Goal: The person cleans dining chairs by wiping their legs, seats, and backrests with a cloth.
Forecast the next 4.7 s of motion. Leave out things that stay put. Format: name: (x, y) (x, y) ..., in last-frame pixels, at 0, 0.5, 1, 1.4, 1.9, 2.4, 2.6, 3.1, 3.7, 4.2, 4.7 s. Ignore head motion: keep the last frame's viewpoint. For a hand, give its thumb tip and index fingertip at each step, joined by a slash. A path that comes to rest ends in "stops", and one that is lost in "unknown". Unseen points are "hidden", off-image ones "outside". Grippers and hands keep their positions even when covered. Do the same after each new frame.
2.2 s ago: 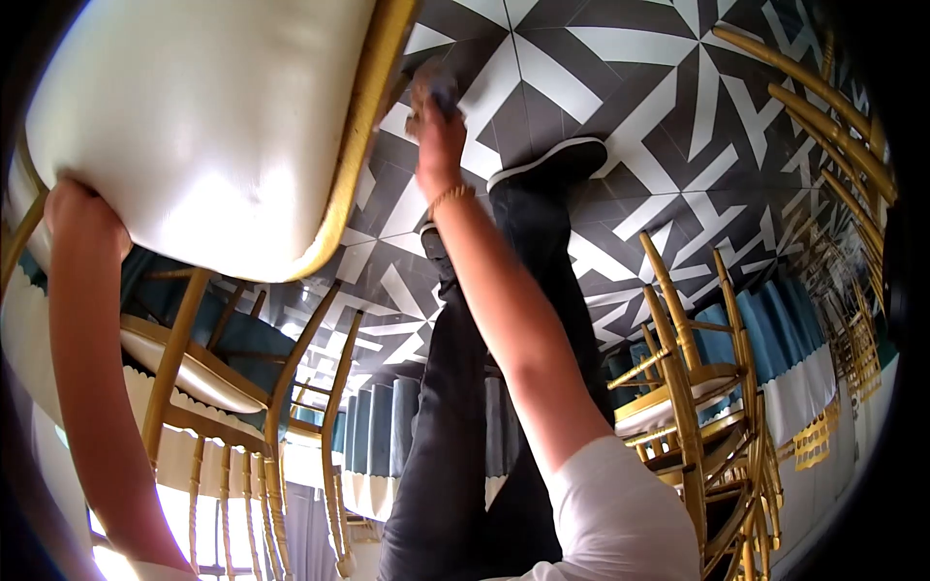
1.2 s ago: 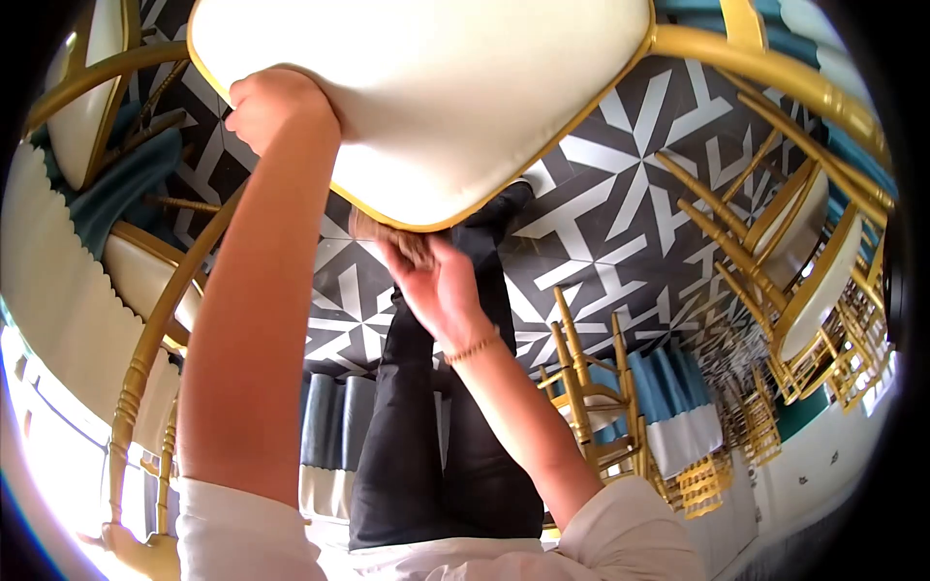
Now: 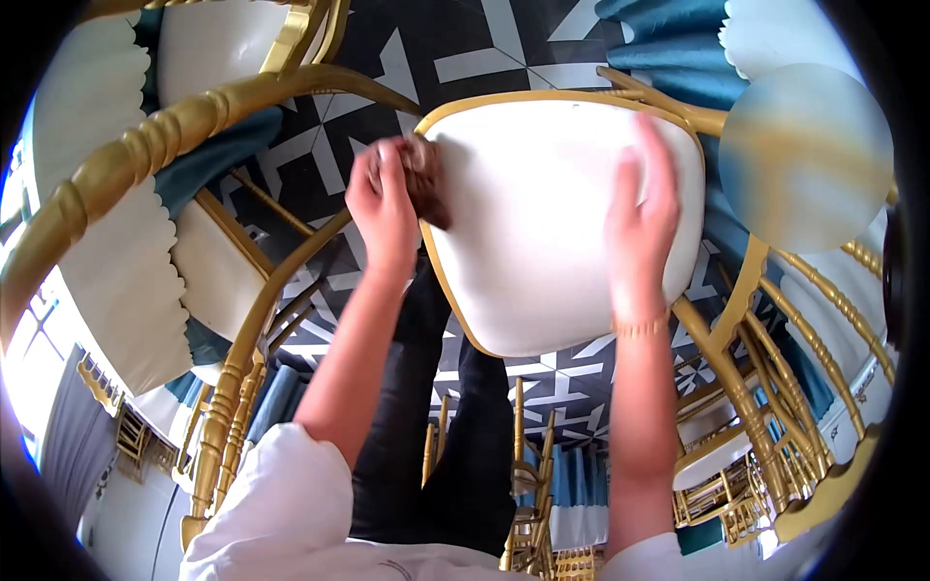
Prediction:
brown cleaning cloth: (421, 177) (450, 128) (463, 105) (468, 122) (469, 107) (463, 111) (466, 108) (477, 110) (489, 113) (643, 94) (631, 74)
left hand: (392, 143)/(404, 142) (475, 103)/(468, 119) (454, 87)/(453, 90) (478, 108)/(470, 109) (467, 97)/(473, 93) (462, 102)/(466, 104) (449, 100)/(454, 104) (489, 95)/(500, 90) (491, 124)/(495, 113) (638, 102)/(627, 92) (610, 76)/(638, 57)
right hand: (608, 156)/(618, 126) (617, 142)/(625, 103) (613, 140)/(627, 114) (614, 144)/(627, 120) (617, 156)/(634, 125) (613, 143)/(627, 113) stops

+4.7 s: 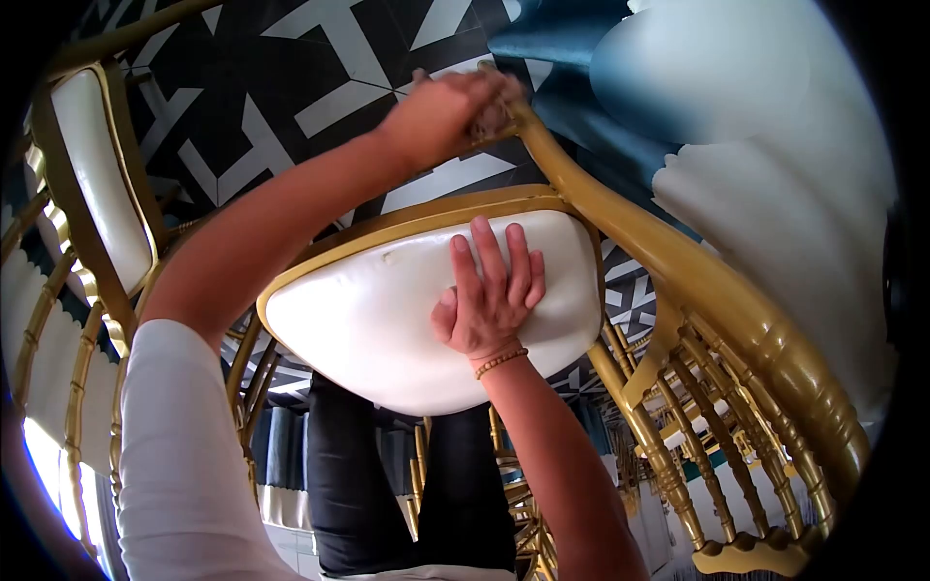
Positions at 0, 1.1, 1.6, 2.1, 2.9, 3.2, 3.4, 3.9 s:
brown cleaning cloth: (491, 113) (512, 132) (470, 147) (441, 120) (501, 63) (553, 110) (646, 186) (854, 416)
left hand: (462, 124)/(498, 84) (511, 149)/(503, 119) (516, 147)/(503, 149) (498, 141)/(501, 122) (515, 59)/(508, 71) (564, 95)/(551, 117) (670, 176)/(641, 204) (859, 429)/(840, 398)

